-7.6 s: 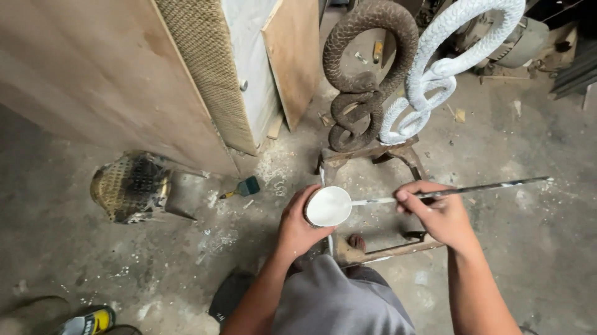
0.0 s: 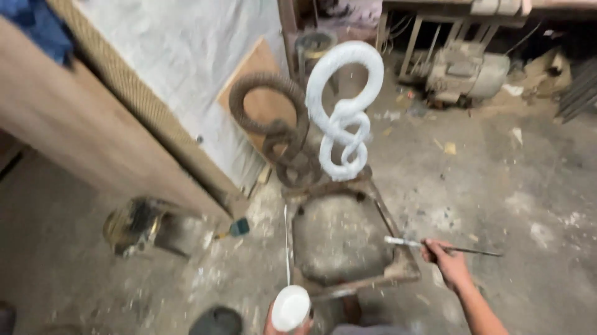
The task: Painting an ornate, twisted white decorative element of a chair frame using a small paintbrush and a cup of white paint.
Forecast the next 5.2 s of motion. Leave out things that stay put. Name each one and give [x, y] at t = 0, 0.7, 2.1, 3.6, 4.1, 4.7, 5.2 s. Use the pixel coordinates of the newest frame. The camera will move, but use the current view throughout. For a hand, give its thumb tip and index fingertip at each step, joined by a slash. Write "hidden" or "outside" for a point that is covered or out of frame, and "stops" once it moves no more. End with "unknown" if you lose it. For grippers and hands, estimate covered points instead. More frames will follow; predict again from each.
thin black paintbrush: [442, 248] [548, 235] [589, 55] [428, 84] [370, 103] [375, 94] [372, 106]
cup of white paint: hidden [393, 271] [461, 119] [418, 157] [398, 194] [401, 178] [398, 177]
right hand: [429, 241]/[423, 242] [533, 226]/[518, 232] [548, 68]/[544, 70] [420, 87]/[410, 88] [361, 102]/[349, 102] [365, 94]/[352, 96] [363, 105]/[351, 104]

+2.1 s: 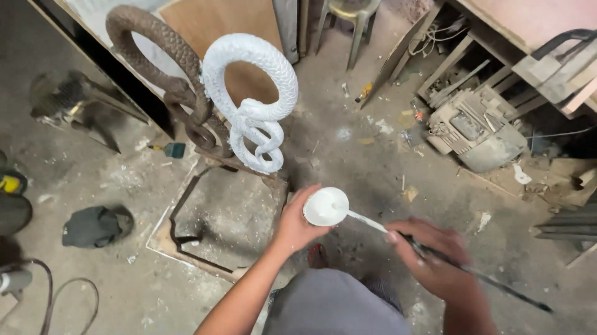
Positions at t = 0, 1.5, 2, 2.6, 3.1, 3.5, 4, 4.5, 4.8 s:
thin black paintbrush: [437, 255] [326, 146] [261, 127] [270, 121] [263, 130] [259, 132] [262, 132] [262, 125] [258, 122]
cup of white paint: [326, 207] [250, 220] [209, 243] [227, 227] [220, 226] [217, 229] [221, 227] stops
left hand: [333, 226]/[320, 187] [270, 226]/[232, 214] [230, 245]/[196, 235] [248, 230]/[212, 222] [242, 228]/[209, 217] [238, 232]/[205, 221] [241, 230]/[208, 220] [244, 227]/[213, 216] [245, 229]/[214, 216]
right hand: [392, 234]/[387, 232] [313, 144]/[307, 138] [248, 121]/[241, 112] [254, 114]/[246, 107] [251, 125]/[245, 116] [245, 123]/[237, 113] [249, 124]/[242, 112] [254, 121]/[246, 111] [254, 121]/[246, 110]

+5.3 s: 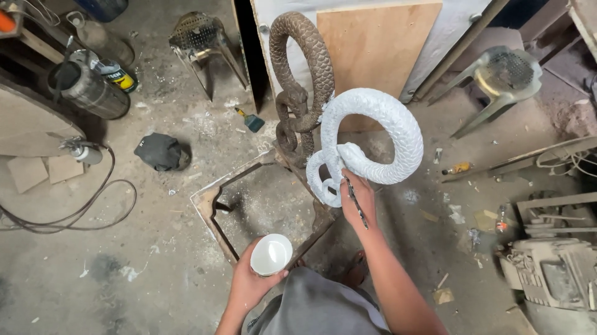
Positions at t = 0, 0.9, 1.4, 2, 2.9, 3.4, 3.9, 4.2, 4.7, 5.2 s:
thin black paintbrush: [350, 187] [345, 190] [347, 190] [354, 182] [351, 188] [346, 192] [339, 199] [364, 238] [313, 254] [370, 242]
cup of white paint: [271, 255] [270, 255] [270, 255] [269, 255] [272, 255] [269, 255] [256, 251] [260, 244] [278, 234] [271, 233]
left hand: [286, 272]/[267, 240] [284, 272]/[267, 238] [284, 271]/[265, 239] [284, 272]/[265, 239] [286, 272]/[266, 239] [280, 273]/[264, 238] [268, 269]/[254, 236] [268, 260]/[258, 227] [278, 250]/[272, 211] [275, 247]/[265, 210]
right hand: [345, 182]/[342, 169] [340, 184]/[337, 169] [342, 180]/[340, 164] [349, 178]/[349, 163] [345, 181]/[343, 167] [339, 184]/[338, 170] [327, 188]/[331, 176] [328, 224]/[330, 226] [282, 240]/[283, 243] [338, 233]/[332, 233]

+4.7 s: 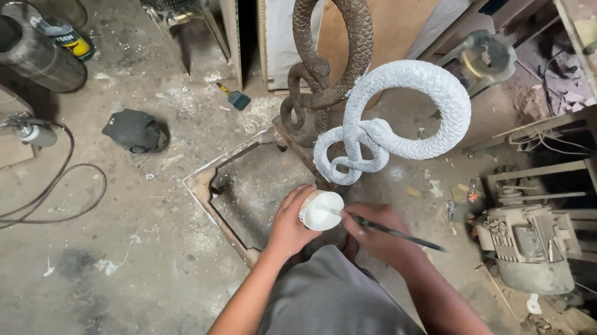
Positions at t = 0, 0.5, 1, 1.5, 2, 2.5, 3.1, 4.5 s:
thin black paintbrush: [378, 227] [427, 212] [434, 215] [382, 173] [377, 168] [368, 173] [370, 171] [365, 173]
cup of white paint: [322, 210] [314, 209] [317, 207] [281, 224] [275, 228] stops
left hand: [323, 227]/[314, 187] [319, 223]/[306, 186] [323, 223]/[309, 185] [296, 239]/[276, 210] [292, 242]/[265, 212] stops
right hand: [344, 215]/[341, 219] [391, 206]/[384, 206] [405, 207]/[398, 206] [372, 159]/[368, 147] [369, 153]/[367, 140] [362, 162]/[358, 150] [363, 159]/[361, 147] [359, 161]/[354, 149]

